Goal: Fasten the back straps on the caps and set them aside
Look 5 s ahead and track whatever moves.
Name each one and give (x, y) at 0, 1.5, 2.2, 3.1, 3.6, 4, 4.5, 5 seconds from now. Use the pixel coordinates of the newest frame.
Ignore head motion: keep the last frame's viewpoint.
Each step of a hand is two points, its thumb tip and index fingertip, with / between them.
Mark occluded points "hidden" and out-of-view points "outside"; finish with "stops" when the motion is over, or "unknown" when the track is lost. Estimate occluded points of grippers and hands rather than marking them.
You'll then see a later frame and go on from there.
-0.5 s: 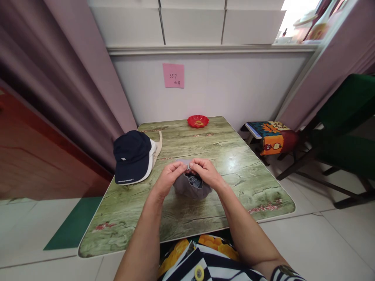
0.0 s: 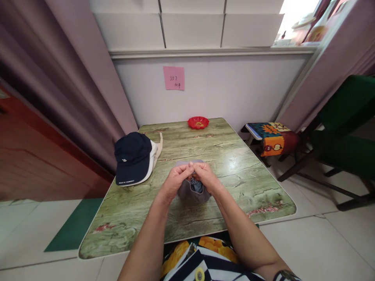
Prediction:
gray baseball cap: (193, 186) (192, 188) (191, 181) (191, 178) (189, 174) (191, 171) (194, 169) (192, 178)
left hand: (194, 168)/(190, 178) (189, 171)/(187, 173) (182, 171)/(178, 181) (181, 181)/(179, 165) (176, 165)/(176, 167) (174, 150)/(177, 154) (182, 160)/(183, 147) (176, 152)/(181, 151)
right hand: (189, 163)/(190, 176) (190, 167)/(196, 175) (203, 164)/(204, 172) (202, 170)/(199, 172) (204, 161)/(209, 171) (208, 143)/(206, 153) (209, 134)/(198, 143) (207, 169)/(201, 159)

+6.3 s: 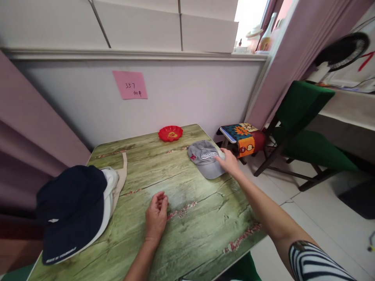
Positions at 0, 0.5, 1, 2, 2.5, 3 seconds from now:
gray baseball cap: (206, 158) (202, 154) (207, 158) (212, 166) stops
left hand: (167, 198)/(165, 193) (167, 198)/(165, 194) (167, 199)/(166, 194) (72, 175)/(56, 172) (55, 182)/(49, 184) (61, 185)/(49, 188)
right hand: (215, 156)/(220, 149) (199, 167)/(202, 152) (200, 172)/(204, 161) (178, 184)/(178, 186) (179, 186)/(179, 188) (180, 187)/(179, 189)

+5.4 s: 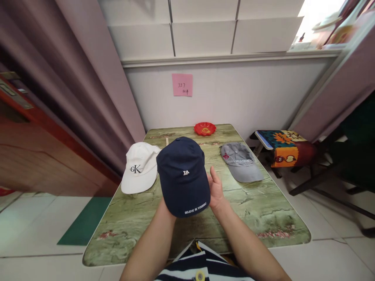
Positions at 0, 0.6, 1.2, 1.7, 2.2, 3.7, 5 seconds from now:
navy baseball cap: (183, 176) (195, 180) (195, 182) (195, 188) (197, 171) (193, 169) (194, 177)
right hand: (207, 168)/(194, 170) (220, 168)/(205, 167) (218, 170)/(202, 170) (218, 171)/(205, 171) (220, 160)/(212, 158) (215, 159)/(215, 161) (201, 183)/(202, 181)

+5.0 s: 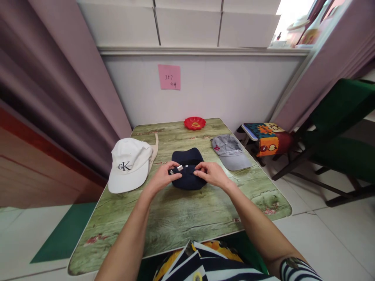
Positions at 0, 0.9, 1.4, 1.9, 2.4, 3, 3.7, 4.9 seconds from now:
left hand: (181, 176)/(181, 170) (181, 175)/(185, 171) (184, 179)/(184, 175) (184, 174)/(184, 172) (185, 167)/(187, 164) (180, 163)/(178, 164) (185, 163)/(183, 163) (188, 166)/(185, 167)
right hand: (195, 174)/(196, 172) (194, 174)/(190, 172) (188, 166)/(190, 170) (201, 161)/(197, 157) (199, 161)/(199, 163) (193, 161)/(193, 163) (192, 162)/(192, 165) (190, 166)/(190, 167)

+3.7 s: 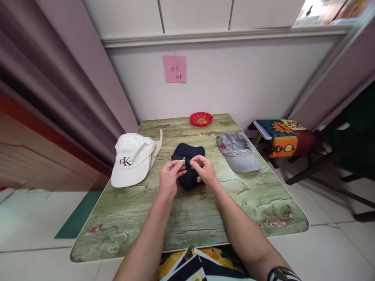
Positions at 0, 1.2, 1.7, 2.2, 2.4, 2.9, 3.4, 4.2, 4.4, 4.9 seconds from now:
left hand: (184, 162)/(182, 162) (187, 166)/(184, 166) (183, 165)/(182, 165) (185, 166)/(183, 165) (180, 164)/(178, 164) (172, 162)/(170, 162) (177, 164)/(174, 164) (178, 164)/(174, 166) (177, 164)/(173, 165) (170, 165)/(166, 164)
right hand: (191, 162)/(191, 164) (190, 165)/(190, 166) (191, 165)/(190, 166) (188, 167)/(189, 167) (189, 169)/(190, 166) (192, 175)/(190, 172) (194, 166)/(193, 170) (196, 164)/(193, 168) (194, 166)/(192, 168) (192, 167)/(187, 167)

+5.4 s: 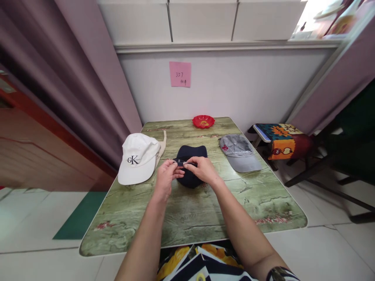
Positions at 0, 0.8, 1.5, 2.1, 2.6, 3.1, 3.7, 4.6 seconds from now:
navy baseball cap: (192, 165) (191, 166) (191, 157) (192, 145) (191, 145) (191, 146) stops
left hand: (179, 164)/(177, 164) (185, 166)/(184, 164) (188, 156)/(187, 153) (187, 148)/(186, 145) (186, 147)/(185, 146) (186, 146)/(185, 146) (185, 148)/(184, 150) (185, 150)/(184, 155)
right hand: (185, 165)/(185, 166) (194, 163)/(192, 164) (193, 152)/(192, 154) (191, 144)/(190, 148) (189, 144)/(188, 148) (186, 148)/(186, 149) (186, 148)/(186, 150) (193, 147)/(195, 152)

